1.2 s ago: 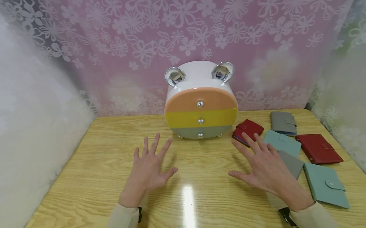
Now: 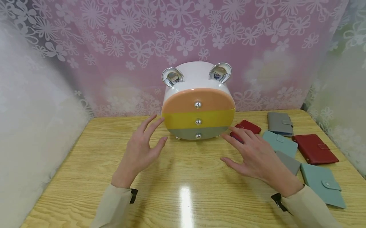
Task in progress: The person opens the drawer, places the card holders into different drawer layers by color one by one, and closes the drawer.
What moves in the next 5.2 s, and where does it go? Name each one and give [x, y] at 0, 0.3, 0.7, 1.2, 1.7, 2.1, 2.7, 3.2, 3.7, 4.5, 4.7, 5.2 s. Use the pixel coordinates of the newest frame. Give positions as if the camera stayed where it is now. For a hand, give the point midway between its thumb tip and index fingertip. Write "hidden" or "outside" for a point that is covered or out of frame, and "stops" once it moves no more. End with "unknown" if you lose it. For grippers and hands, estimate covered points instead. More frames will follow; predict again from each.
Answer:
left hand: [169, 129] [167, 121] [168, 112] [172, 101] [175, 90] [176, 79] [177, 75] stops
right hand: [225, 147] [224, 144] [227, 136] [224, 131] [221, 126] [214, 123] [210, 118] [205, 116] [201, 113] [199, 107] stops

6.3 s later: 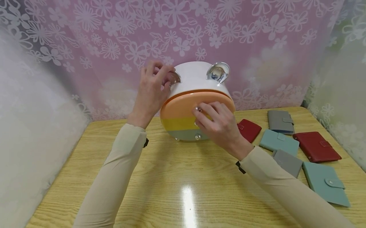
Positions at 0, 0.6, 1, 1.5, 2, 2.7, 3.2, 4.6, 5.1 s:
orange drawer with silver knob: [197, 103] [197, 104] [197, 106] [198, 107] [198, 108] [198, 111] [199, 112] [199, 116] [199, 117]
right hand: [198, 112] [198, 114] [198, 115] [198, 117] [198, 119] [197, 124] [198, 124] [198, 130] [198, 132]

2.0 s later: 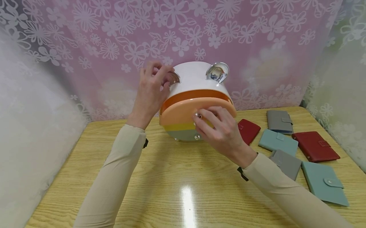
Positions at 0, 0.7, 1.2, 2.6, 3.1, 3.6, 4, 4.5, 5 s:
orange drawer with silver knob: [197, 108] [197, 111] [198, 112] [198, 116] stops
right hand: [197, 119] [197, 124] [197, 124] [197, 130] [197, 132] [200, 132] [204, 131] [212, 131] [220, 130]

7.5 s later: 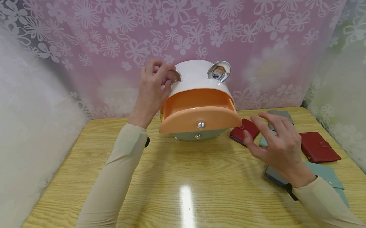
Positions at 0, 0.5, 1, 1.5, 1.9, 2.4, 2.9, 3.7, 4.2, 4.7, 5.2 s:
right hand: [252, 125] [252, 126] [254, 125] [251, 129] [250, 131] [251, 133] [250, 136] [247, 138] stops

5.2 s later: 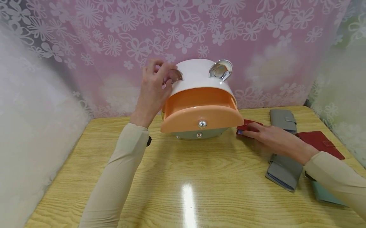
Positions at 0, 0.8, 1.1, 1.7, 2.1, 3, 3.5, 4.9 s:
small red card holder: [249, 127] [249, 125] [248, 124] [250, 125] [252, 123] [259, 115] [261, 112] [267, 104]
right hand: [250, 138] [253, 129] [256, 129] [260, 128] [261, 127] [268, 118] [270, 114] [280, 106]

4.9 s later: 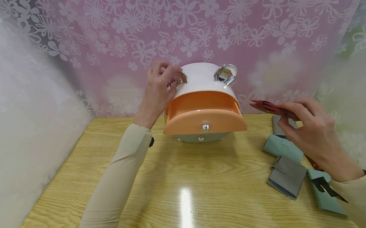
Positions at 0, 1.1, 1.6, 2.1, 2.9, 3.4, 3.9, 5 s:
small red card holder: [273, 109] [272, 106] [265, 106] [254, 105] [232, 104] [225, 100] [218, 98] [212, 104]
right hand: [285, 112] [287, 108] [280, 107] [267, 105] [245, 105] [237, 100] [230, 97] [223, 104]

